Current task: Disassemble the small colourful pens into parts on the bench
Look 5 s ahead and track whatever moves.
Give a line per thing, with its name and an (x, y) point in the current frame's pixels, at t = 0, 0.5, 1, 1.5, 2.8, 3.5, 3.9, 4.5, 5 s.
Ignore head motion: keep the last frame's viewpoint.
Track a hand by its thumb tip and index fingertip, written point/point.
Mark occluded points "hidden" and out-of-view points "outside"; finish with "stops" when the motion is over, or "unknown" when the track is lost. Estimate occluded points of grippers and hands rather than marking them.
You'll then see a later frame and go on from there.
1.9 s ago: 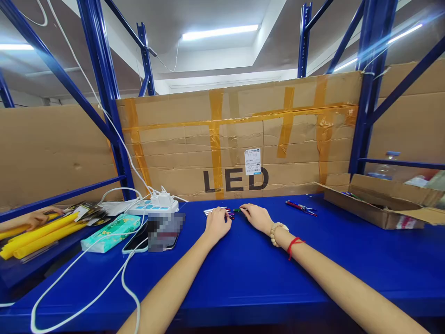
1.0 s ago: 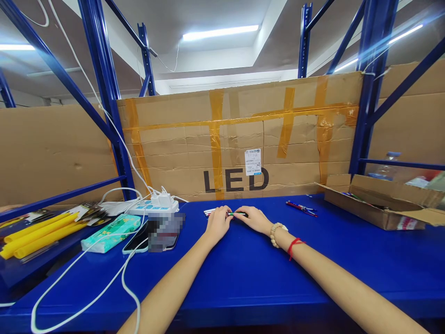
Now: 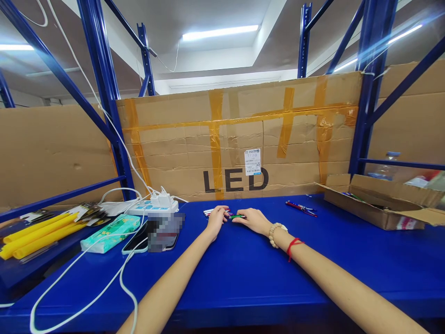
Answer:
left hand: (224, 211)/(229, 207) (221, 206)/(228, 207) (220, 204)/(229, 207) (222, 205)/(231, 208) (222, 206)/(231, 209) (222, 206)/(231, 209) (232, 210)/(236, 212) stops
right hand: (232, 218)/(238, 221) (232, 219)/(239, 223) (231, 222)/(239, 224) (231, 219)/(237, 223) (232, 219)/(234, 222) (230, 223)/(238, 225) (232, 216)/(235, 218) (233, 216)/(232, 217) (234, 216)/(231, 214)

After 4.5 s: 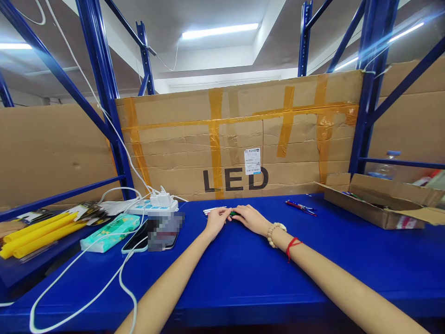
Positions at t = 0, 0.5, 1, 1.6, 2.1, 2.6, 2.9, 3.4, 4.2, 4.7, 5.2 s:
left hand: (233, 208)/(235, 213) (230, 206)/(231, 212) (221, 204)/(227, 207) (218, 202)/(226, 207) (219, 202)/(227, 208) (220, 202)/(230, 209) stops

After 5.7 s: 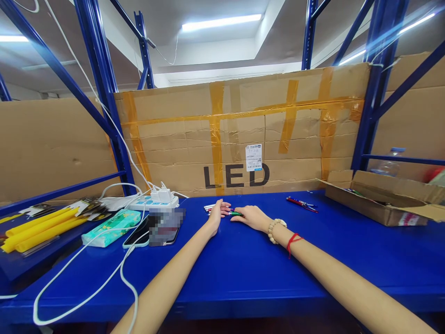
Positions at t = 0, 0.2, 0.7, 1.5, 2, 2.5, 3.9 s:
left hand: (221, 199)/(231, 206) (221, 199)/(231, 206) (222, 199)/(232, 206) (223, 200)/(232, 206) (222, 200)/(232, 206) (223, 200)/(232, 206) (229, 216)/(225, 214)

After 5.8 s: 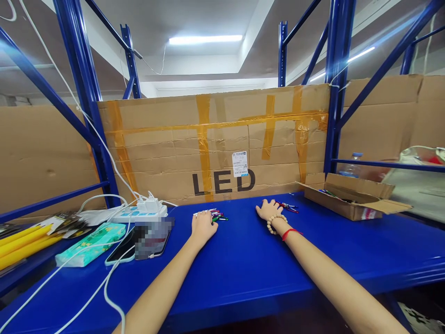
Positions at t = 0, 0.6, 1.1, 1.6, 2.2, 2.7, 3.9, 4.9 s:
red pen: (285, 207) (279, 206) (248, 209) (231, 215) (228, 216) (223, 210) (222, 218) (223, 218)
left hand: (212, 222)/(211, 222) (214, 220)/(213, 223) (215, 221)/(214, 223) (215, 220)/(216, 220) (208, 220)/(212, 217) (220, 212)/(221, 211) (220, 213)/(219, 218) (221, 215)/(220, 221)
right hand: (257, 206)/(262, 204) (264, 205)/(268, 203) (247, 208)/(245, 206) (228, 217)/(229, 216) (228, 218)/(228, 217) (226, 211)/(223, 210) (223, 218)/(221, 217) (222, 220)/(222, 220)

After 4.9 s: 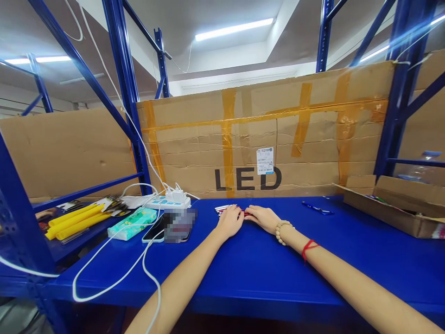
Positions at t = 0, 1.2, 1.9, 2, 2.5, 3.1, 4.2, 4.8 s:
left hand: (243, 211)/(242, 217) (245, 213)/(243, 218) (245, 211)/(244, 216) (245, 210)/(245, 215) (234, 203)/(243, 210) stops

